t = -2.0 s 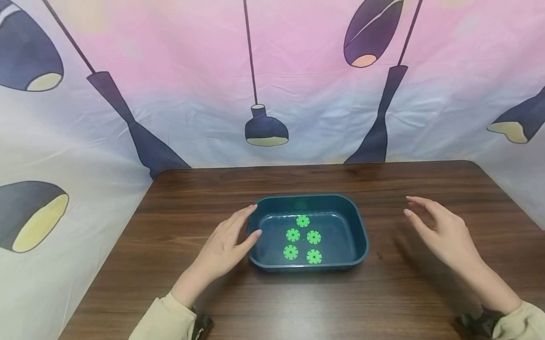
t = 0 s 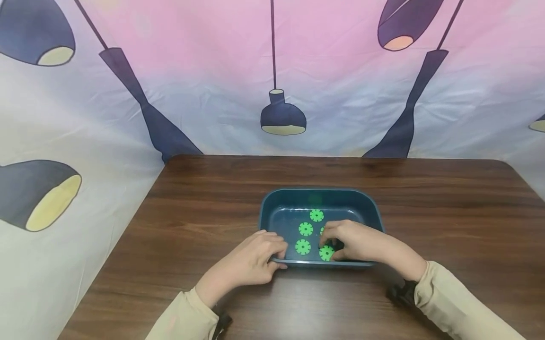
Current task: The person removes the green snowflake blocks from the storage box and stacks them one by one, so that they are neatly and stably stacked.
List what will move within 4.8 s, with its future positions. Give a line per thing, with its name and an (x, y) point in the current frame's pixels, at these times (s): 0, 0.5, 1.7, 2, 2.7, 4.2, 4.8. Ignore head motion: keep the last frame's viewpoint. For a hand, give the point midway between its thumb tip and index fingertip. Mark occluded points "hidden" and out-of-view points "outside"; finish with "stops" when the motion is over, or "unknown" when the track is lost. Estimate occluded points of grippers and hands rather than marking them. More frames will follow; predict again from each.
green snowflake block: (326, 253) (325, 252) (326, 246) (336, 233) (400, 220) (401, 236) (402, 237)
right hand: (318, 256) (317, 256) (315, 250) (327, 238) (393, 223) (392, 236) (359, 215)

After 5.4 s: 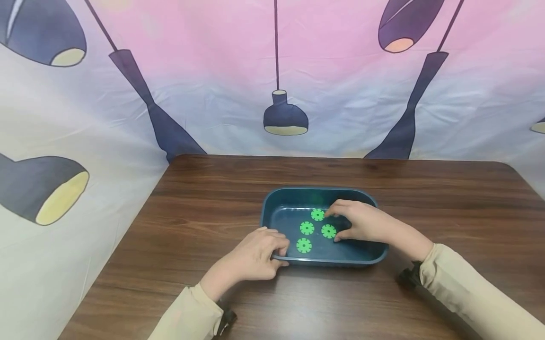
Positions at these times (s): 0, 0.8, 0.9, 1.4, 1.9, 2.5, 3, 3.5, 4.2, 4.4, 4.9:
green snowflake block: (329, 231) (329, 231) (329, 232) (329, 232) (352, 211) (400, 211) (407, 230) (404, 236) stops
right hand: (323, 230) (320, 235) (319, 236) (319, 234) (344, 215) (393, 217) (399, 234) (398, 238) stops

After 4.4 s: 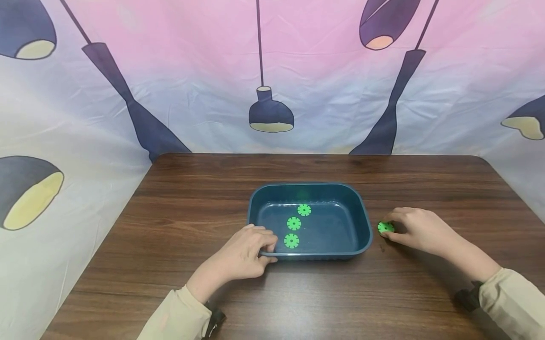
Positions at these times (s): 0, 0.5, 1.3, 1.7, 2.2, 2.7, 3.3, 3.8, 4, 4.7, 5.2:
green snowflake block: (291, 241) (291, 241) (291, 241) (291, 241) (291, 241) (292, 244) (292, 245) (295, 245) (298, 241) (367, 211) (390, 222)
right hand: (380, 231) (380, 232) (359, 201) (310, 213) (285, 243) (284, 248) (284, 249) (286, 250) (290, 244) (362, 216) (384, 226)

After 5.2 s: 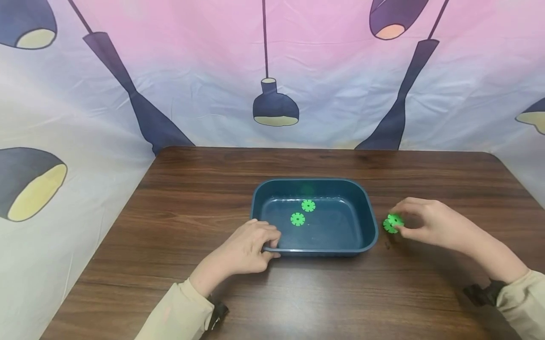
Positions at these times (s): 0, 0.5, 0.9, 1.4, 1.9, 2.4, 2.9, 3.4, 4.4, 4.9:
right hand: (389, 225) (386, 229) (385, 229) (384, 228) (382, 222) (359, 199) (304, 213) (290, 225) (290, 230) (292, 230)

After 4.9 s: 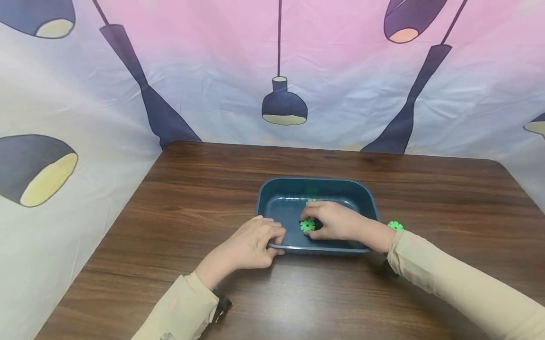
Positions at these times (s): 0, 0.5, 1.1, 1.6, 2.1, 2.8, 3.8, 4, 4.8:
green snowflake block: (307, 226) (323, 210) (379, 204) (397, 218) (401, 222) (397, 226) (395, 226) (396, 231) (396, 231)
right hand: (296, 228) (314, 215) (370, 207) (388, 221) (391, 225) (387, 227) (386, 225) (384, 218) (320, 204)

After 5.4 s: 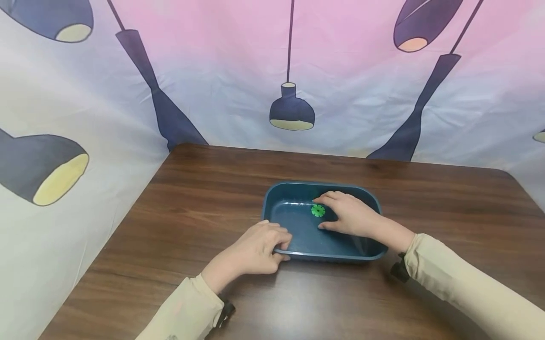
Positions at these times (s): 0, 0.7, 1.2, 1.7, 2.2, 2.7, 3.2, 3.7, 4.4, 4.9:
green snowflake block: (318, 210) (320, 219) (319, 219) (325, 216) (364, 208) (401, 211) (406, 227) (405, 236) (404, 235) hidden
right hand: (310, 215) (310, 221) (308, 221) (315, 219) (355, 213) (393, 216) (396, 230) (398, 240) (395, 240) unknown

